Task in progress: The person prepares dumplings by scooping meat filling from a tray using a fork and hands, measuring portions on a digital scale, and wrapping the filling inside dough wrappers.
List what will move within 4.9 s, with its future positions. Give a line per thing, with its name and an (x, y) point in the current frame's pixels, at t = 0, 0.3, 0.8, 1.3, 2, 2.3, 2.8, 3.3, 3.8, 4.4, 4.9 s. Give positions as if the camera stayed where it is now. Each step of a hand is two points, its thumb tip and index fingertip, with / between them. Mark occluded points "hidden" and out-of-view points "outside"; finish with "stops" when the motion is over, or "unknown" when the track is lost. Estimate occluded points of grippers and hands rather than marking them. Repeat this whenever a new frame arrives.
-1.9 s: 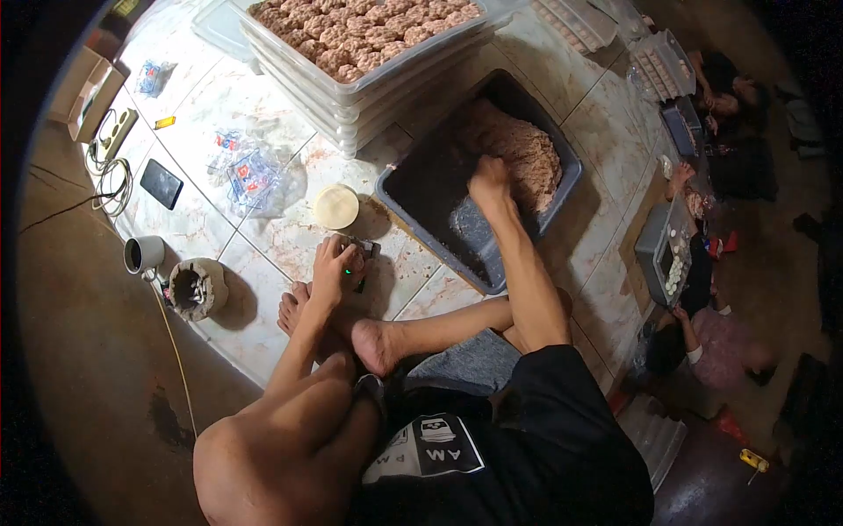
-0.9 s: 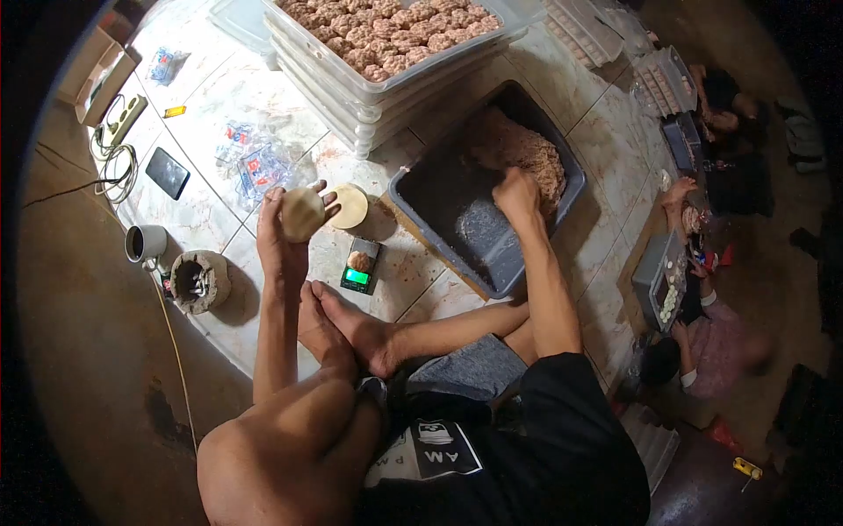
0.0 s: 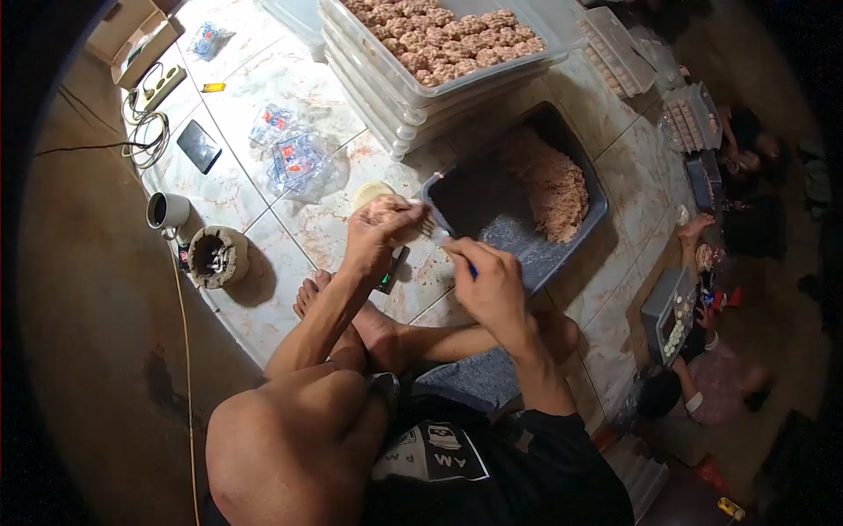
blue-handled metal fork: (450, 246) (441, 258) (448, 259) (539, 221) (438, 248) (428, 262) (456, 265) (470, 242) (459, 250) (463, 268) (474, 277)
round dumpling wrapper with meat filling: (387, 212) (398, 223) (410, 230) (410, 229) (396, 235) (398, 239) (403, 245) (428, 269) (425, 265) (401, 245) (394, 241)
left hand: (414, 209)/(412, 206) (356, 180)/(412, 200) (422, 237)/(437, 211) (406, 209)/(423, 191) (357, 194)/(418, 203) (353, 200)/(415, 214) (355, 190)/(426, 199) (436, 273)/(438, 259) (437, 274)/(440, 249) (442, 264)/(423, 224) (448, 270)/(422, 238)
right hand: (460, 254)/(454, 244) (436, 262)/(433, 250) (449, 266)/(441, 259) (537, 250)/(538, 239) (445, 262)/(443, 252) (441, 282)/(437, 272) (457, 269)/(458, 256) (472, 256)/(473, 260) (476, 269)/(472, 253) (478, 283)/(478, 265) (486, 287)/(481, 272)

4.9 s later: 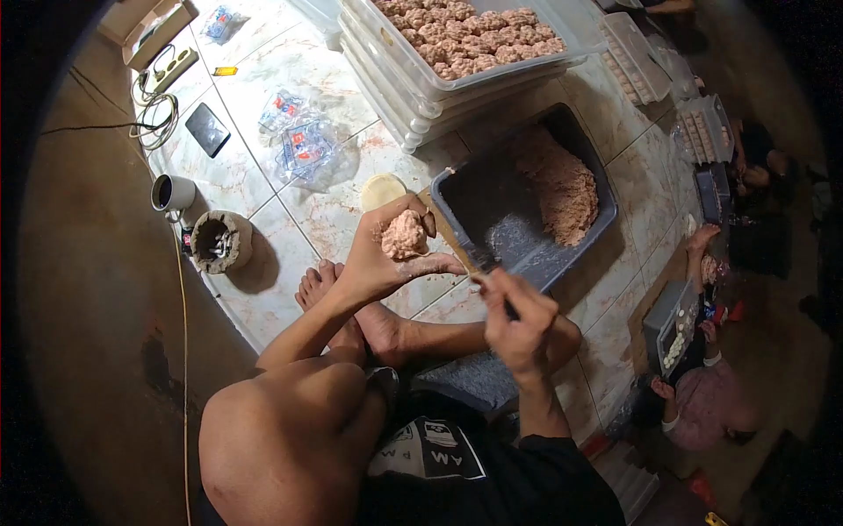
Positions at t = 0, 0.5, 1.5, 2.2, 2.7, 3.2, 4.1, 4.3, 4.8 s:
blue-handled metal fork: (482, 276) (458, 302) (560, 253) (456, 273) (460, 275) (472, 264) (504, 236) stops
round dumpling wrapper with meat filling: (403, 235) (407, 244) (418, 231) (430, 241) (431, 243) (438, 235) (299, 251) (339, 234) (390, 248)
left hand: (456, 268)/(432, 233) (462, 271)/(423, 246) (440, 238)/(422, 229) (439, 248)/(426, 231) (446, 264)/(439, 246) (437, 237)/(440, 217) (343, 217)/(319, 241) (374, 231)/(355, 232) (401, 266)/(386, 231)
right hand: (493, 287)/(489, 272) (448, 300)/(446, 295) (567, 267)/(561, 272) (465, 279)/(472, 287) (474, 286)/(483, 297) (480, 275)/(481, 282) (377, 262)/(371, 250) (418, 248)/(411, 238) (513, 34)/(510, 7)

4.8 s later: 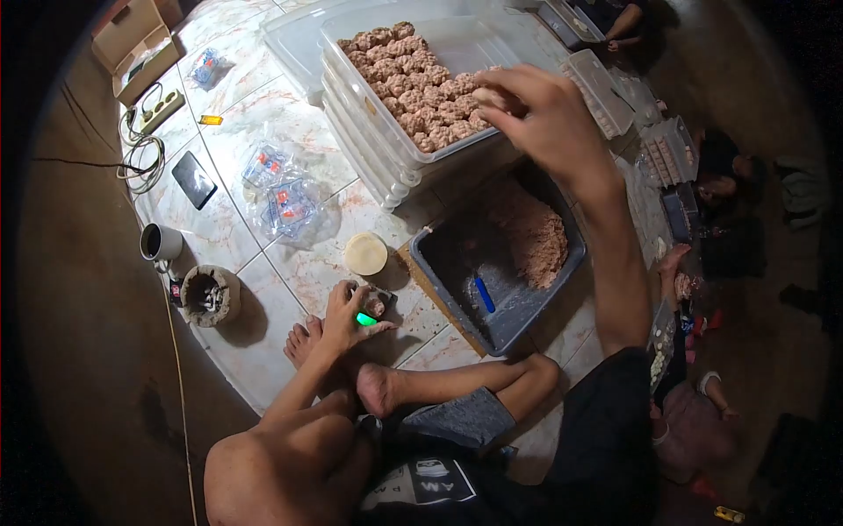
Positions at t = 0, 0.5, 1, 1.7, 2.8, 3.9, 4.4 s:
blue-handled metal fork: (479, 285) (479, 285) (479, 285) (479, 285) (475, 272) (516, 254) (510, 265)
open-topped meat dumpling: (489, 97) (441, 49) (445, 55) (453, 66) hidden hidden hidden
round dumpling wrapper with meat filling: (374, 304) (373, 306) (372, 306) (487, 36) hidden hidden hidden
round dumpling wrapper with meat filling: hidden hidden hidden hidden (374, 247) (428, 292) (403, 291)
left hand: (386, 319)/(370, 288) (348, 295)/(343, 288) (323, 280)/(327, 280) (343, 283)/(338, 281) (372, 266)/(377, 256) (429, 272)/(439, 269) (401, 273)/(417, 267)
right hand: (487, 110)/(485, 81) (427, 42)/(431, 35) (378, 319)/(367, 300) (472, 42)/(484, 33) (475, 275)/(477, 270) (508, 266)/(509, 268) (509, 274)/(509, 267)

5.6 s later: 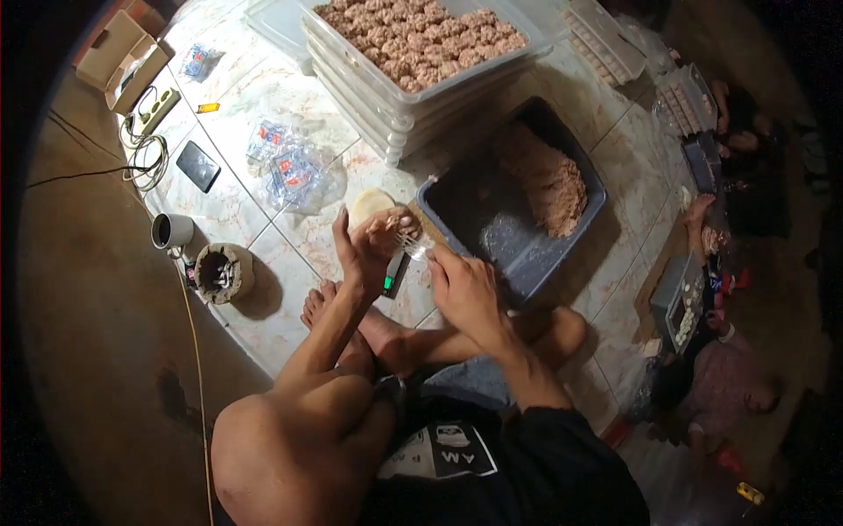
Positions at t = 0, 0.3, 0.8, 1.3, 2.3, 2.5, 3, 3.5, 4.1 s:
blue-handled metal fork: (424, 254) (438, 249) (496, 235) (460, 252) (451, 264) (461, 267) (440, 301) (437, 278) (447, 273)
round dumpling wrapper with meat filling: (387, 235) (395, 235) (440, 277) (419, 244) (410, 250) (394, 243) (405, 252) (419, 253) (413, 249)
left hand: (338, 207)/(403, 204) (341, 205)/(404, 207) (407, 221)/(447, 231) (432, 260)/(428, 229) (447, 269)/(431, 243) (443, 265)/(413, 232) (446, 277)/(420, 258) (429, 259)/(418, 251) (417, 250)/(408, 241)
right hand: (435, 263)/(435, 258) (441, 258)/(440, 251) (462, 253)/(469, 255) (452, 266)/(448, 261) (469, 277)/(461, 272) (473, 284)/(470, 281) (442, 299)/(441, 300) (453, 280)/(459, 285) (451, 276)/(456, 279)

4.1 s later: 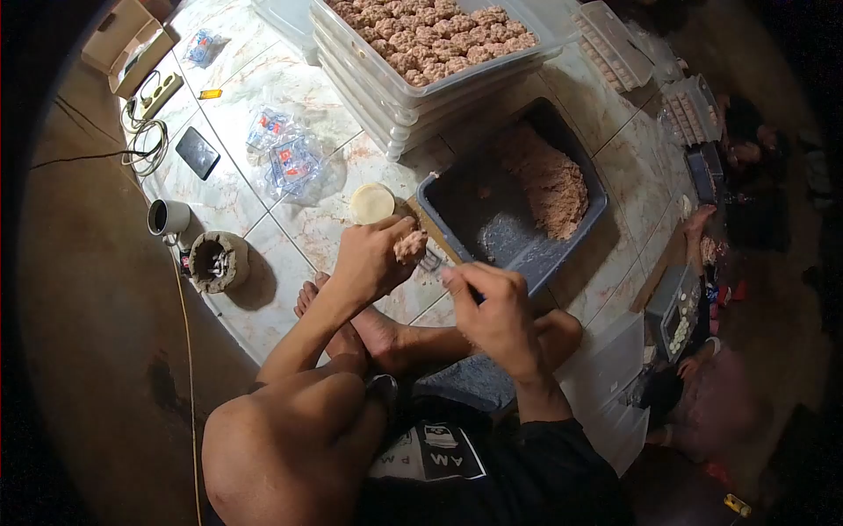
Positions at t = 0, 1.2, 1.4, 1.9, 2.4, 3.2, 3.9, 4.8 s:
blue-handled metal fork: (447, 272) (458, 281) (461, 277) (574, 219) (446, 279) (509, 246) (500, 222) (441, 279)
round dumpling wrapper with meat filling: (411, 246) (421, 251) (420, 251) (393, 240) (422, 246) (363, 231) (330, 244) (387, 243)
left hand: (415, 247)/(407, 237) (426, 271)/(425, 248) (425, 258)/(421, 243) (433, 265)/(420, 241) (422, 261)/(417, 239) (414, 236)/(396, 222) (387, 230)/(346, 247) (413, 253)/(395, 256)
right hand: (449, 275)/(453, 278) (463, 288)/(472, 287) (465, 281)/(474, 281) (579, 211)/(582, 210) (446, 283)/(452, 280) (507, 253)/(512, 259) (507, 228)/(509, 227) (453, 287)/(464, 290)

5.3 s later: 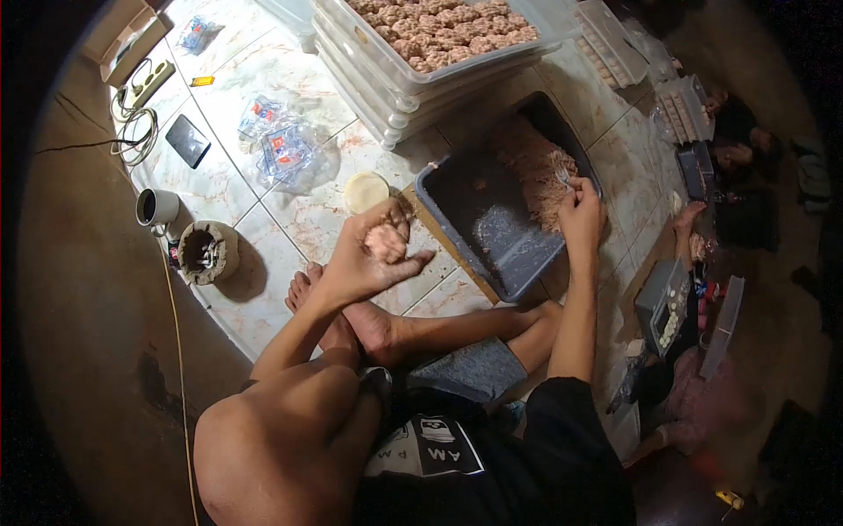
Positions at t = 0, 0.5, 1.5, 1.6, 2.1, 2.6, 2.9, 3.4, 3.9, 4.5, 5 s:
blue-handled metal fork: (569, 188) (456, 262) (462, 255) (578, 222) (537, 203) (515, 193) (512, 189) (505, 205) (491, 232) (428, 237) (416, 240)
round dumpling wrapper with meat filling: (385, 242) (408, 248) (399, 234) (377, 242) (367, 246) (382, 241) (378, 243) (382, 244) (382, 244) hidden hidden
round dumpling wrapper with meat filling: hidden hidden hidden hidden hidden hidden hidden (365, 200) (383, 208) (384, 216) (395, 228)
left hand: (430, 259)/(402, 244) (435, 283)/(423, 270) (426, 253)/(407, 241) (414, 252)/(393, 243) (394, 250)/(375, 240) (380, 251)/(383, 229) (388, 239)/(376, 212) (371, 190)/(369, 185) (372, 177)/(399, 185) (345, 181)/(399, 191) (346, 186)/(402, 196)
right hand: (572, 191)/(573, 182) (472, 270)/(473, 264) (484, 257)/(484, 242) (575, 217)/(578, 210) (547, 183)/(546, 176) (515, 199)/(518, 197) (515, 195)/(517, 191) (509, 195)/(511, 194) (506, 241)/(496, 220) (439, 253)/(440, 246) (429, 254)/(428, 247)

